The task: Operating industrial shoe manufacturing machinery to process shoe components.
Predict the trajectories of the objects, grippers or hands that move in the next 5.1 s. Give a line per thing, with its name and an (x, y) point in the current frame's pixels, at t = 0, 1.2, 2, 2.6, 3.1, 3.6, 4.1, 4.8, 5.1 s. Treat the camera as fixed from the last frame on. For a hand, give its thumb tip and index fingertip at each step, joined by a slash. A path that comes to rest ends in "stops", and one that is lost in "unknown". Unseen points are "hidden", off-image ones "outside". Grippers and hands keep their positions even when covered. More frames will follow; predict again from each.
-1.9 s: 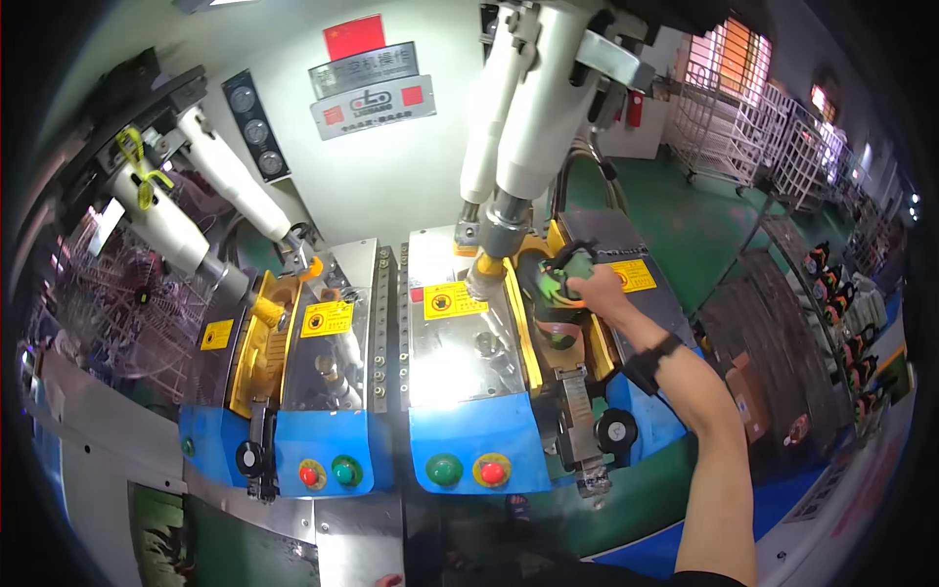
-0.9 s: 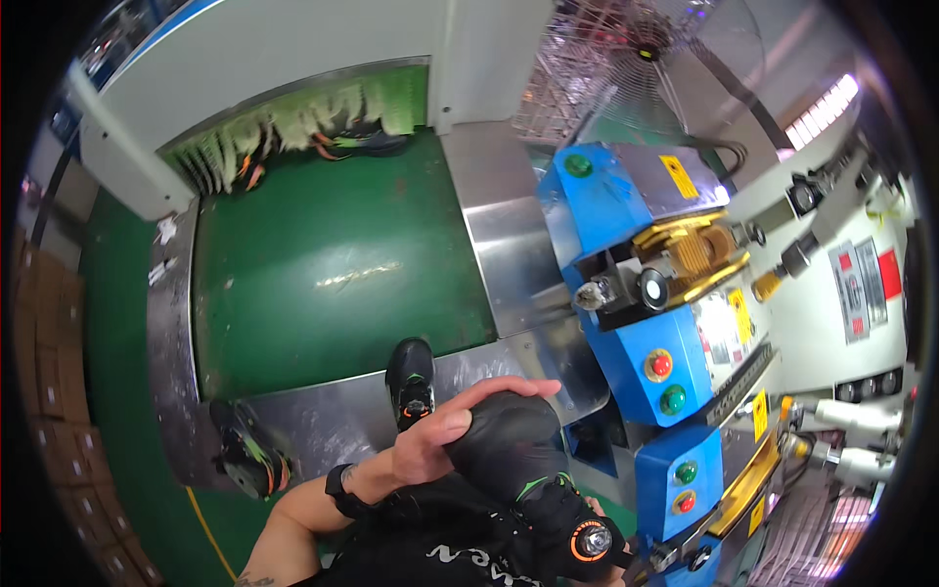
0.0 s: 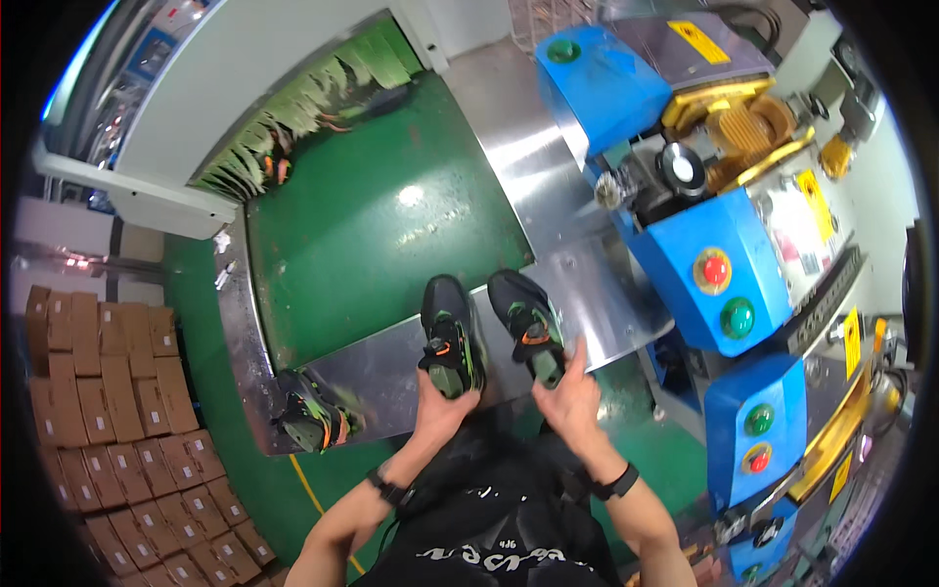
black and green sneaker: (527, 323) outside hidden hidden hidden hidden hidden hidden hidden
black and green sneaker: (450, 335) outside hidden hidden hidden hidden hidden hidden hidden
small white glue bottle: hidden hidden hidden hidden hidden (798, 510) (770, 550) (736, 551) (734, 561)
white pointed bottle cap: hidden hidden hidden hidden hidden (820, 487) (807, 510) (754, 528) hidden
left hand: (459, 392)/(424, 363) outside outside (686, 479)/(707, 475) (693, 445)/(713, 434) (796, 497)/(819, 466) (813, 533)/(802, 520) (770, 542)/(760, 542) (764, 562)/(748, 565)
right hand: (544, 381)/(577, 341) outside outside unknown

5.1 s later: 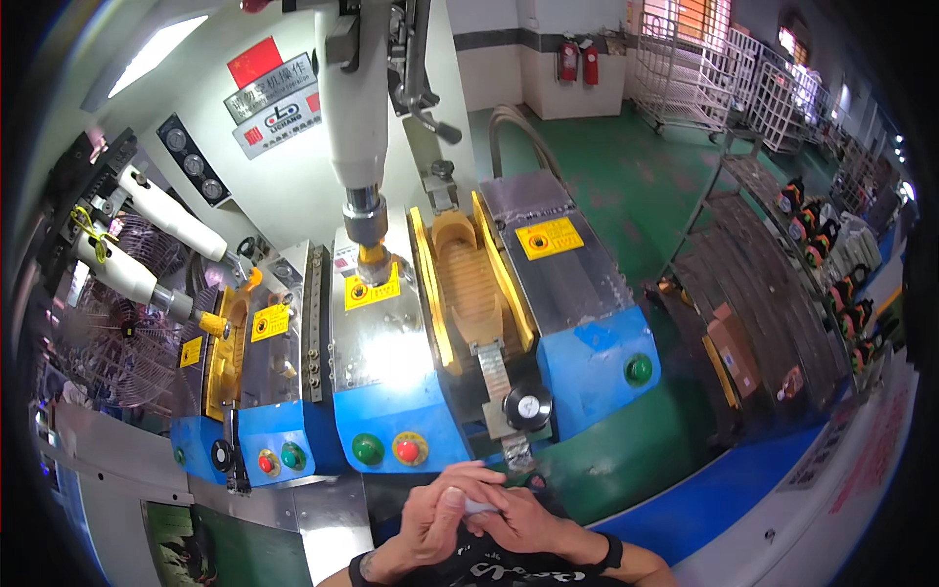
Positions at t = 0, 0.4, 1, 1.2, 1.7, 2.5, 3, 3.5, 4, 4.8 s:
small white glue bottle: (478, 506) (502, 448) (620, 342) (637, 331) (645, 300) (624, 195) (597, 203) (569, 197) (513, 193) (428, 208)
white pointed bottle cap: hidden hidden hidden hidden hidden (649, 203) (606, 196) hidden hidden hidden
left hand: (456, 491)/(484, 494) (487, 421)/(509, 436) (598, 319)/(615, 328) (618, 308)/(636, 317) (645, 328)/(637, 324) (655, 206)/(628, 204) (603, 197)/(591, 211) (579, 182)/(566, 184) (526, 193)/(505, 206) (436, 299)/(433, 304)
right hand: (472, 516)/(461, 504) (503, 453)/(498, 459) (610, 366)/(597, 359) (632, 349)/(617, 343) (651, 302)/(639, 317) (628, 190)/(624, 212) (590, 203)/(594, 219) (543, 198)/(560, 216) (502, 186)/(519, 199) (418, 207)/(435, 212)

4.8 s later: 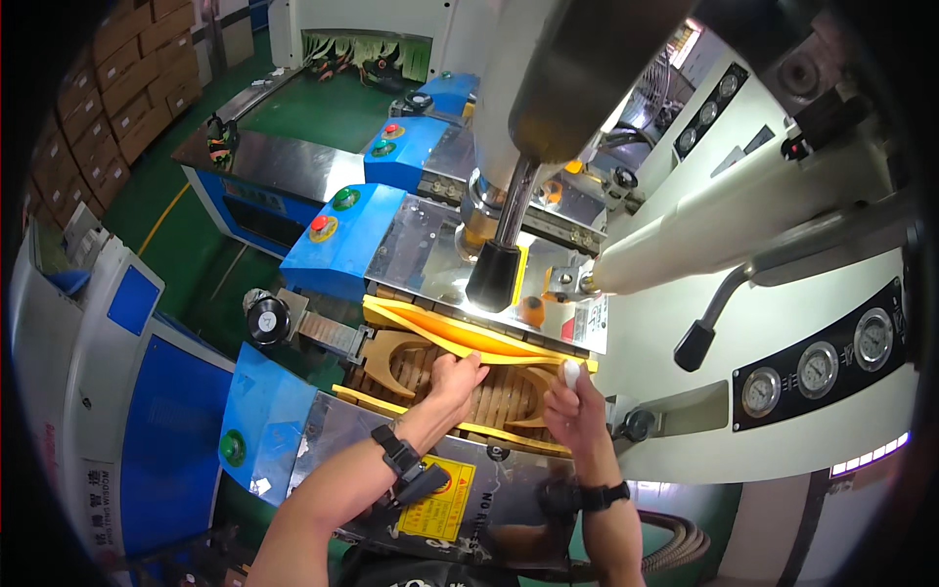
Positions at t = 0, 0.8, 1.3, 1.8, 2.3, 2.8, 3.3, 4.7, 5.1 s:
small white glue bottle: (572, 373) (532, 356) (521, 357) (526, 350) (544, 350) (546, 344) (488, 342) (445, 299) (502, 316)
long yellow rubber pad: (472, 339) (457, 346) (458, 347) (455, 345) (456, 351) (454, 350) (453, 350) (451, 348) (443, 335)
left hand: (475, 351)/(475, 349) (483, 369)/(485, 361) (486, 369)/(487, 362) (483, 368)/(484, 359) (482, 370)/(483, 362) (480, 368)/(481, 361) (483, 374)/(484, 365) (487, 370)/(487, 368) (487, 355)/(485, 351)
right hand: (581, 361)/(561, 379) (541, 346)/(536, 360) (517, 347)/(523, 364) (520, 342)/(525, 358) (536, 342)/(545, 359) (540, 334)/(548, 352) (481, 335)/(488, 352) (440, 289)/(451, 312) (516, 299)/(504, 311)

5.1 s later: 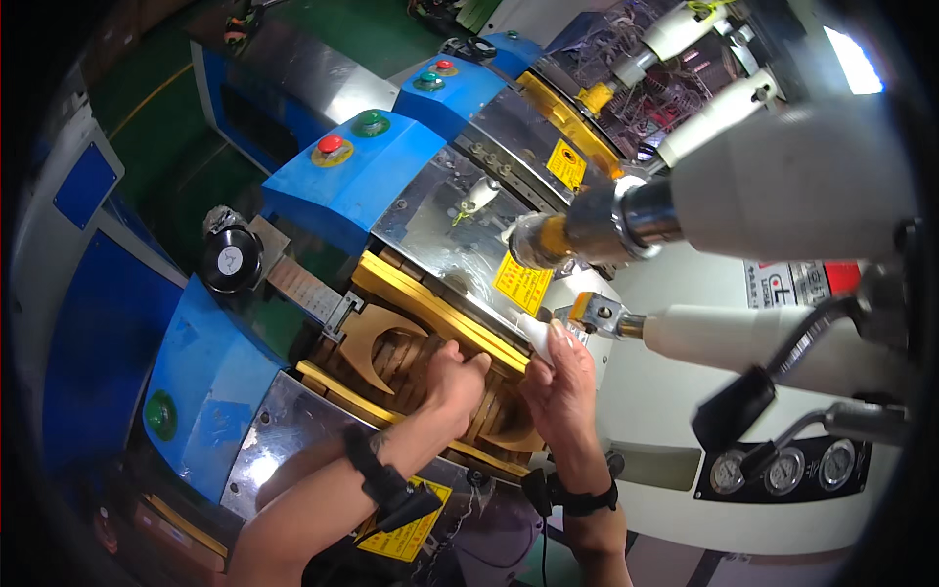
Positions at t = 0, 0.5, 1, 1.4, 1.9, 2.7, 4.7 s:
small white glue bottle: (538, 336) (614, 511) outside outside (184, 540) (116, 463) (79, 466)
long yellow rubber pad: (442, 320) (478, 334) (482, 330) (483, 344) stops
left hand: (484, 357)/(482, 351) (484, 345)/(483, 341) (489, 335)/(489, 320) (412, 571)/(409, 570) (180, 552)/(197, 531) (111, 463)/(135, 449) (92, 491)/(91, 468)
right hand: (561, 323)/(540, 330) (635, 511)/(612, 518) outside outside (209, 559)/(189, 526) outside/(225, 581) unknown

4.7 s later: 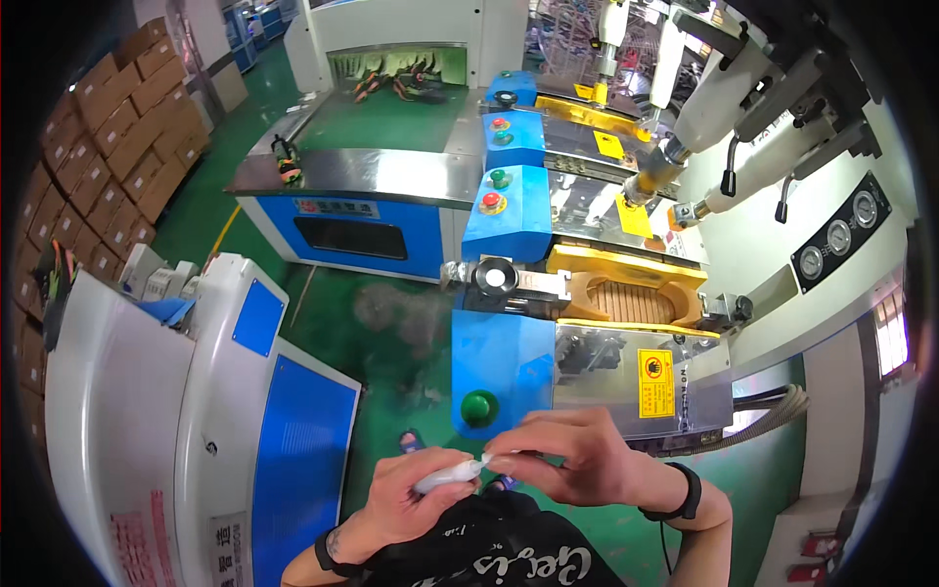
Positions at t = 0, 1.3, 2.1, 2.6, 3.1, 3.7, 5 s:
small white glue bottle: (448, 475) (465, 215) (498, 107) (477, 106) (478, 113) (471, 125) (461, 132)
white pointed bottle cap: (487, 458) (486, 224) (523, 97) (499, 76) (526, 86) (488, 90) (476, 115)
left hand: (470, 486)/(469, 459) (445, 194)/(463, 208) (482, 111)/(494, 129) (466, 99)/(471, 118) (466, 106)/(485, 122) (458, 123)/(475, 130) (461, 124)/(464, 144)
right hand: (501, 467)/(495, 449) (445, 220)/(463, 198) (485, 101)/(498, 102) (493, 76)/(495, 77) (515, 88)/(522, 85) (488, 95)/(498, 87) (476, 125)/(483, 115)

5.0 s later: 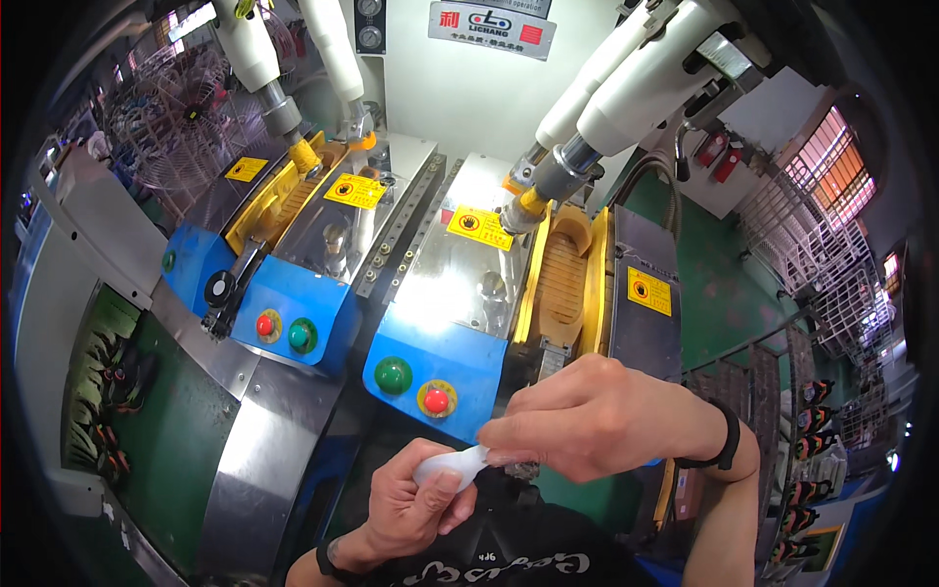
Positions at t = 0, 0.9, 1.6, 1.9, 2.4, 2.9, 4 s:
small white glue bottle: (448, 468) (451, 476) (433, 483) (446, 490) (443, 495) (445, 411) hidden
white pointed bottle cap: (486, 453) (496, 464) (474, 470) (491, 481) (487, 490) (479, 375) hidden
left hand: (447, 471)/(466, 464) (455, 470)/(468, 484) (445, 488)/(448, 483) (453, 500)/(460, 489) (450, 504)/(453, 495) (428, 423)/(455, 407) (461, 409)/(481, 400)
right hand: (521, 458)/(511, 446) (531, 473)/(523, 458) (484, 492)/(509, 466) (508, 499)/(530, 465) (499, 502)/(526, 474) (473, 451)/(469, 418) unknown

